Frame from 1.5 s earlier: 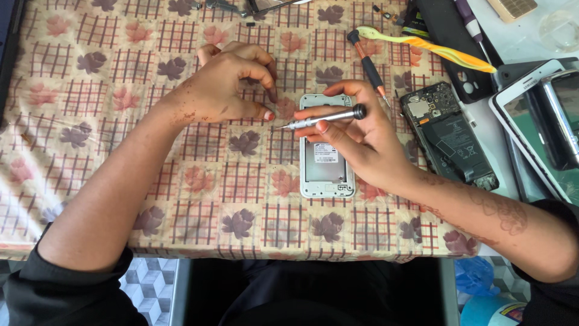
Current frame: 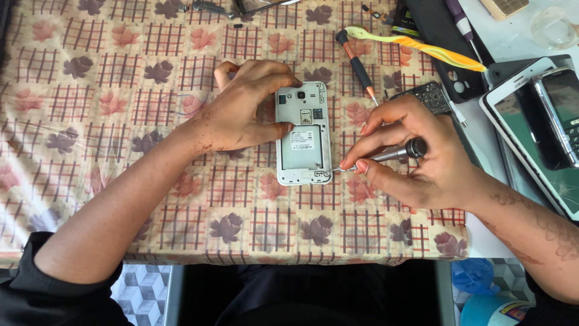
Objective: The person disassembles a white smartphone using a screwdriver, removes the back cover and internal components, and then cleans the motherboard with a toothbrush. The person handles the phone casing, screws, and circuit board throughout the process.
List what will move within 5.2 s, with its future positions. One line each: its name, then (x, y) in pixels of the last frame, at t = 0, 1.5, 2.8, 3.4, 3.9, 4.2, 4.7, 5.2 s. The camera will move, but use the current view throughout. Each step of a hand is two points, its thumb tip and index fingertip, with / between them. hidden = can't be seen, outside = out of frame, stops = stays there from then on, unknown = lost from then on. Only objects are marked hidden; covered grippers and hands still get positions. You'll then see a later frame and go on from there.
silver precision screwdriver with black cap: (382, 157) (381, 157) (341, 156) (346, 175) (352, 158) stops
right hand: (363, 163)/(374, 129) (362, 163)/(368, 130) (348, 177)/(351, 142) (329, 195)/(349, 161) (340, 179)/(370, 132) (344, 162)/(370, 126) (343, 165)/(378, 129) (351, 162)/(376, 136)

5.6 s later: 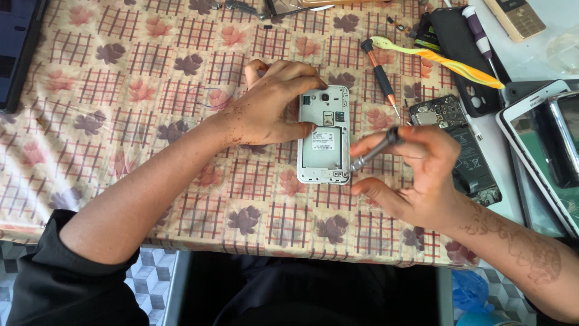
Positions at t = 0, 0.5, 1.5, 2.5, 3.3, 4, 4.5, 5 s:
white smartphone with back cover off: (324, 135) (325, 135) (326, 136) (329, 135) (326, 134) (327, 136) (335, 162) (337, 164)
silver precision screwdriver with black cap: (373, 152) (377, 157) (381, 143) (383, 151) (373, 168) (381, 144) (399, 123) (395, 128)
left hand: (309, 136)/(320, 87) (310, 134)/(320, 88) (311, 135)/(319, 88) (313, 134)/(322, 88) (311, 136)/(325, 88) (310, 135)/(323, 89) (305, 168)/(309, 119) (312, 180)/(328, 101)
right hand: (359, 181)/(403, 136) (361, 171)/(407, 135) (378, 158)/(408, 118) (383, 169)/(413, 143) (376, 171)/(384, 157) (373, 152)/(415, 113) (384, 142)/(427, 102) (378, 144)/(418, 103)

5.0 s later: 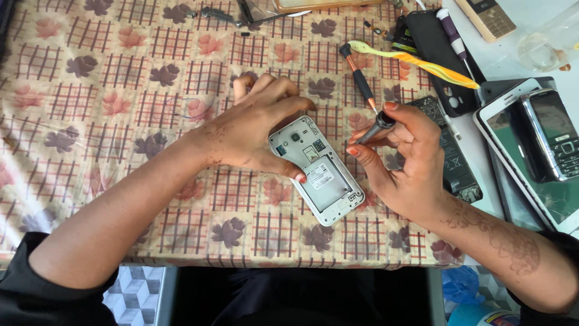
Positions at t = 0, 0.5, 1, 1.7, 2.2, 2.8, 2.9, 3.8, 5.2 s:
white smartphone with back cover off: (317, 170) (299, 177) (287, 171) (283, 167) (285, 168) (292, 175) (292, 175) (292, 175) (288, 169)
silver precision screwdriver with black cap: (370, 133) (364, 146) (387, 116) (376, 125) (365, 134) (376, 116) (373, 116) (372, 115) (354, 109)
left hand: (293, 187)/(304, 107) (293, 166)/(324, 146) (283, 168)/(294, 99) (286, 155)/(310, 134) (286, 156)/(312, 136) (290, 162)/(317, 150) (294, 165)/(320, 149) (294, 160)/(319, 151) (295, 161)/(310, 142)
right hand: (356, 149)/(391, 109) (354, 166)/(386, 104) (370, 132)/(415, 95) (369, 142)/(410, 101) (361, 150)/(393, 114) (370, 129)/(411, 101) (367, 128)/(407, 101) (363, 129)/(404, 100) (352, 118)/(369, 83)

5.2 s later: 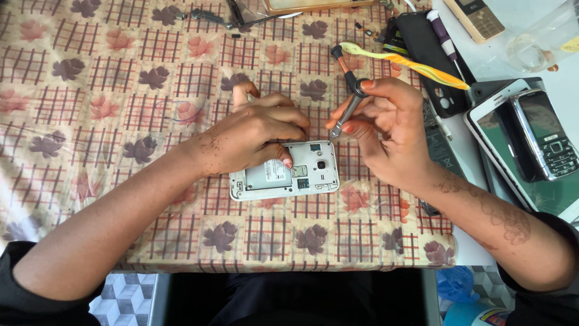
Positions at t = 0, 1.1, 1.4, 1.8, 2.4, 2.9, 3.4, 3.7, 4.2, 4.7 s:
left hand: (289, 162)/(305, 144) (282, 157)/(288, 130) (282, 164)/(285, 130) (283, 164)/(288, 126) (283, 163)/(293, 125) (283, 161)/(287, 128) (282, 162)/(286, 127) (290, 181)/(315, 141) (293, 192)/(311, 148) (292, 192)/(311, 149)
right hand: (347, 119)/(363, 85) (345, 122)/(369, 83) (350, 128)/(376, 88) (347, 130)/(365, 88) (337, 134)/(355, 94) (342, 125)/(361, 81) (351, 125)/(371, 83) (344, 130)/(365, 83) (352, 127)/(371, 87) (350, 129)/(365, 86)

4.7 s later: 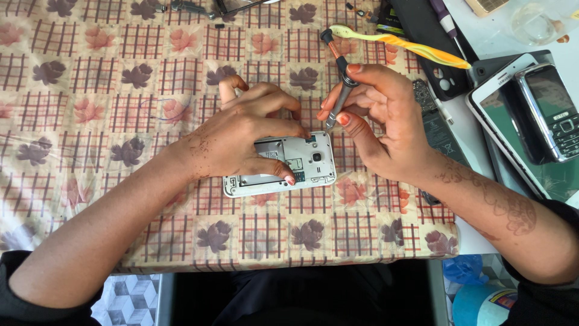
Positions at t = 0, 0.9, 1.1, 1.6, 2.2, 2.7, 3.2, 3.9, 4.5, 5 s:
silver precision screwdriver with black cap: (339, 101) (343, 116) (329, 128) (321, 139) (322, 141) (327, 138) (322, 132) (329, 129) (337, 135) (335, 138)
left hand: (285, 188)/(302, 142) (294, 147)/(292, 143) (254, 122)/(255, 116) (220, 126)/(226, 115) (227, 166)/(236, 126) (227, 168)/(235, 128) (232, 162)/(235, 126) (239, 117)/(230, 100) (304, 176)/(308, 159) (310, 177)/(318, 164)
right hand: (339, 119)/(351, 73) (336, 136)/(367, 84) (328, 147)/(340, 102) (322, 153)/(319, 123) (323, 158)/(327, 125) (325, 152)/(326, 119) (324, 154)/(326, 108) (329, 147)/(334, 100) (333, 153)/(341, 108) (330, 156)/(330, 112)

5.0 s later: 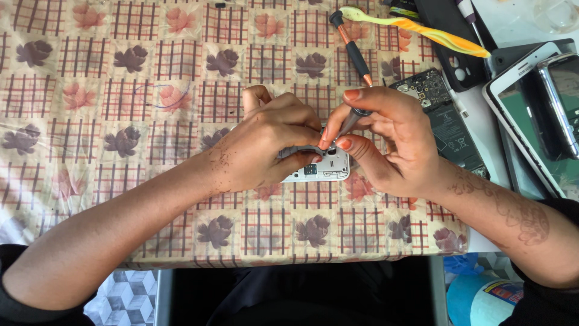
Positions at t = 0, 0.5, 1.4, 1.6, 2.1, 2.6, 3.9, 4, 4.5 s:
silver precision screwdriver with black cap: (347, 126) (351, 125) (396, 95) (377, 102) (337, 133) (340, 131) (343, 98) (331, 100) (268, 148)
left hand: (314, 164)/(323, 151) (317, 168)/(323, 150) (319, 158)/(317, 154) (295, 120)/(297, 123) (224, 102)/(232, 91) (222, 109)/(229, 101) (206, 97)/(225, 93) (219, 109)/(220, 95) (231, 122)/(214, 90)
right hand: (340, 144)/(345, 97) (344, 142)/(358, 96) (369, 113)/(436, 62) (360, 116)/(414, 67) (327, 150)/(338, 113) (330, 148)/(335, 105) (330, 135)/(367, 46) (317, 139)/(348, 46) (261, 173)/(263, 114)

